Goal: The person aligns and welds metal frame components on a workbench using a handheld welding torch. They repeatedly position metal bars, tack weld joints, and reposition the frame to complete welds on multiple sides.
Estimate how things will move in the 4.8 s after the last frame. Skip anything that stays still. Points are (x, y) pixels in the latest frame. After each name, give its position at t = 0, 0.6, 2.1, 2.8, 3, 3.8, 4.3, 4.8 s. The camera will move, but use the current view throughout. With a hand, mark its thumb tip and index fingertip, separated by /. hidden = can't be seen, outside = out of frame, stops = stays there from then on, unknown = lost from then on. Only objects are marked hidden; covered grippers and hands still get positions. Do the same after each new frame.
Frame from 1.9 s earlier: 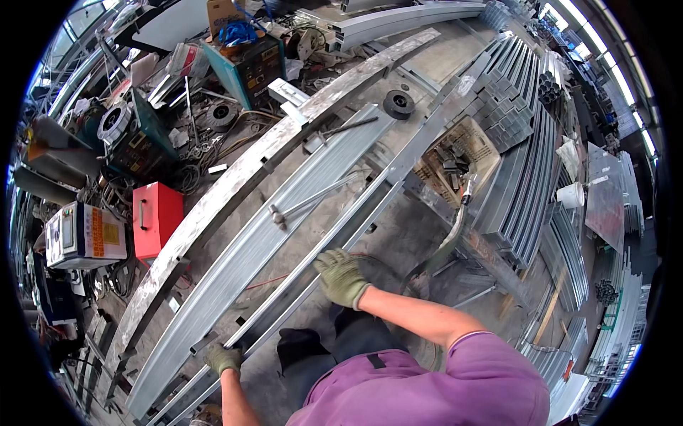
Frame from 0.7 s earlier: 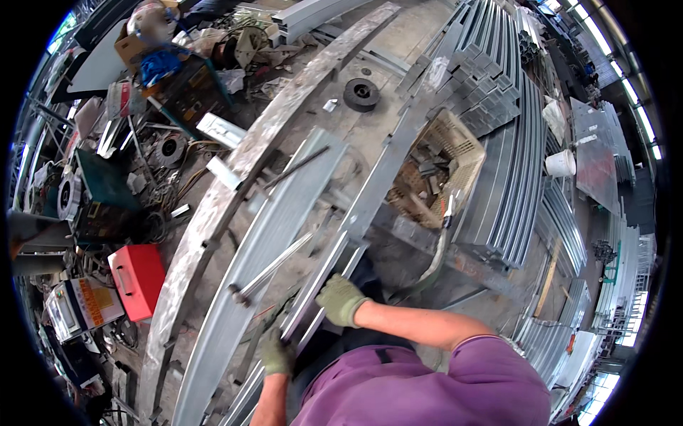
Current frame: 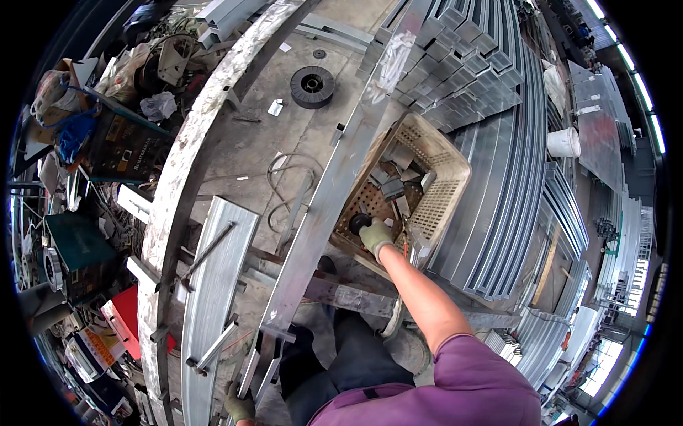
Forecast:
left hand: (249, 392)/(236, 383) (247, 395)/(236, 386) (253, 377)/(237, 363) (254, 382)/(242, 367) (254, 383)/(242, 368) (259, 383)/(243, 367) (261, 384)/(245, 371) (268, 384)/(252, 365)
right hand: (361, 225)/(366, 226) (373, 180)/(382, 171) (279, 334)/(276, 313) (279, 337)/(290, 328) (277, 339)/(288, 328) (280, 330)/(285, 309) (285, 338)/(286, 322) (290, 340)/(291, 323)

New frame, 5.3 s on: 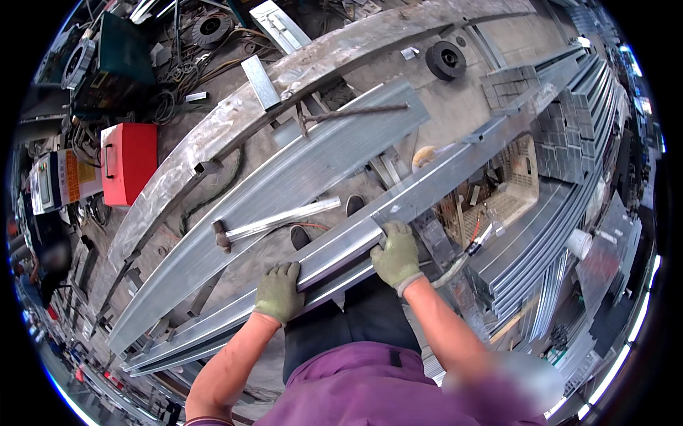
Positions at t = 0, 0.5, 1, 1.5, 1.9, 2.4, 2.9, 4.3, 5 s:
small rectangular metal end piece: (381, 235) (385, 241) (385, 241) (385, 241) (383, 240) (385, 239) (385, 233) (388, 231) (383, 221)
left hand: (301, 293)/(296, 267) (293, 274)/(290, 256) (317, 267)/(310, 243) (333, 271)/(323, 265) (336, 274)/(327, 261) (344, 277)/(337, 257) (351, 275)/(342, 258) (331, 279)/(321, 254) (328, 263)/(321, 244)
right hand: (378, 245)/(384, 230) (378, 254)/(397, 225) (339, 256)/(361, 243) (365, 260)/(382, 232) (377, 258)/(382, 236) (388, 242)/(386, 235) (395, 238)/(389, 232) (420, 238)/(410, 234) (389, 202)/(389, 197)

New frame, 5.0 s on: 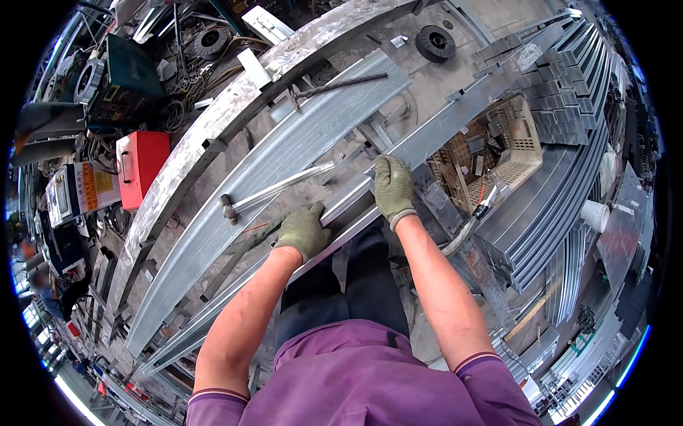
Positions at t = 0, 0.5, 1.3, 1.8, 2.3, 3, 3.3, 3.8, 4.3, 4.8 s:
left hand: (327, 228)/(320, 211) (341, 239)/(336, 214) (330, 261)/(327, 252) (370, 245)/(376, 213) (370, 240)/(376, 204) (321, 229)/(308, 208) (316, 225)/(305, 210) (319, 229)/(309, 213) (334, 232)/(326, 214) (341, 236)/(331, 215)
right hand: (377, 160)/(379, 158) (408, 198)/(404, 193) (400, 197)/(402, 190) (401, 225)/(404, 214) (398, 250)/(400, 239) (373, 240)/(381, 205) (360, 257)/(372, 228) (382, 200)/(383, 193) (382, 192)/(377, 178) (384, 199)/(378, 181)

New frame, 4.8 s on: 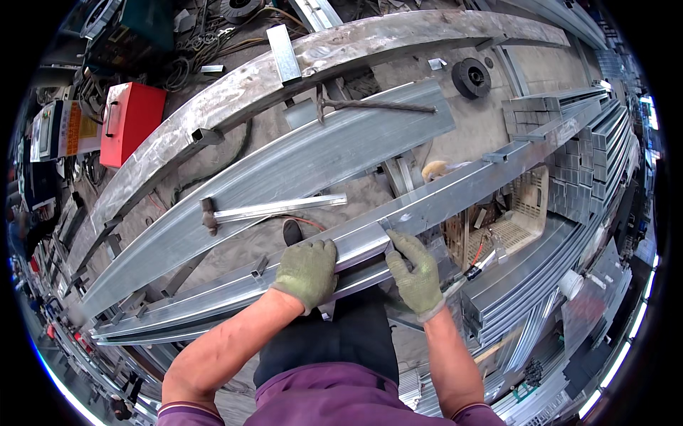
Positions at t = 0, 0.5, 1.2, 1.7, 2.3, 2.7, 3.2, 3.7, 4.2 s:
left hand: (332, 277)/(325, 251) (334, 277)/(329, 242) (329, 280)/(327, 244) (326, 278)/(326, 245) (331, 273)/(331, 247) (333, 266)/(332, 243) (337, 260)/(338, 219) (321, 256)/(325, 222) (323, 260)/(321, 227)
right hand: (392, 255)/(390, 234) (388, 258)/(390, 237) (387, 257)/(388, 237) (381, 259)/(385, 237) (385, 256)/(388, 234) (385, 250)/(386, 229) (388, 252)/(390, 231) (465, 281)/(469, 279) (471, 248)/(471, 254)

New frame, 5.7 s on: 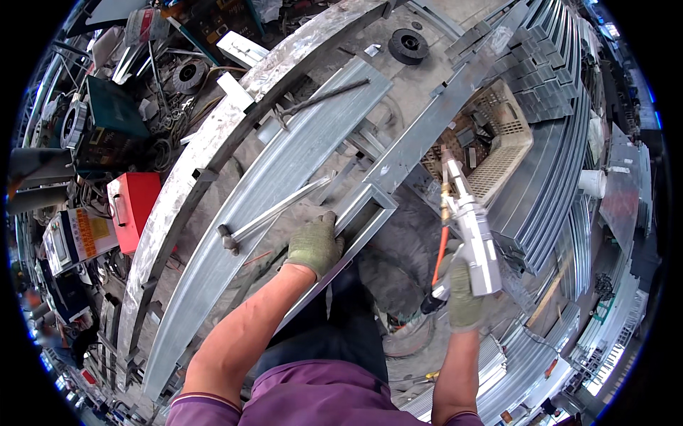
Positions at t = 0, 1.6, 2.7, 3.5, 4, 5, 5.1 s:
silver handheld welding torch: (474, 236) (409, 259) (404, 260) (403, 260) (403, 263) (403, 270) (404, 272)
right hand: (456, 260)/(452, 249) (388, 288)/(396, 277) (386, 286)/(393, 278) (384, 287)/(392, 279) (385, 289)/(392, 282) (383, 295)/(391, 289) (384, 297)/(392, 289)

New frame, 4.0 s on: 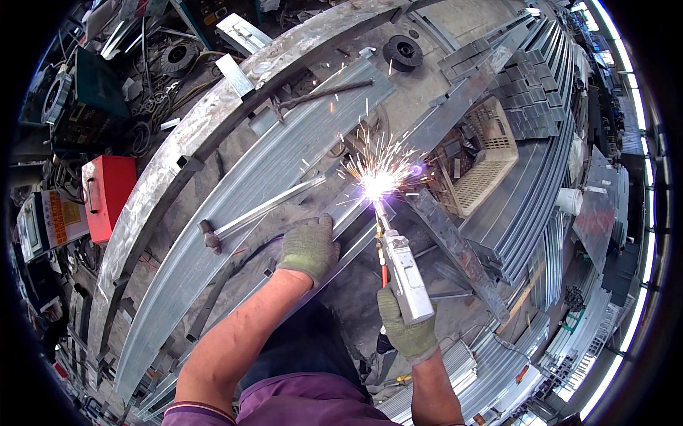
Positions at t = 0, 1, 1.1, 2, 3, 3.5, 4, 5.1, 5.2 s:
silver handheld welding torch: (404, 271) (404, 278) (405, 279) (487, 268) (489, 210) (493, 200) (471, 202) stops
left hand: (335, 245)/(324, 226) (335, 244)/(324, 226) (335, 244)/(324, 226) (332, 242)/(321, 222) (337, 250)/(323, 243) (349, 243)/(334, 241) (357, 240)/(339, 238) (359, 238)/(343, 238) (359, 239)/(345, 239)
right hand: (381, 296)/(387, 289) (378, 302)/(386, 296) (379, 304)/(386, 296) (471, 292)/(477, 276) (497, 232)/(492, 218) (507, 227)/(495, 206) (486, 225)/(476, 212) stops

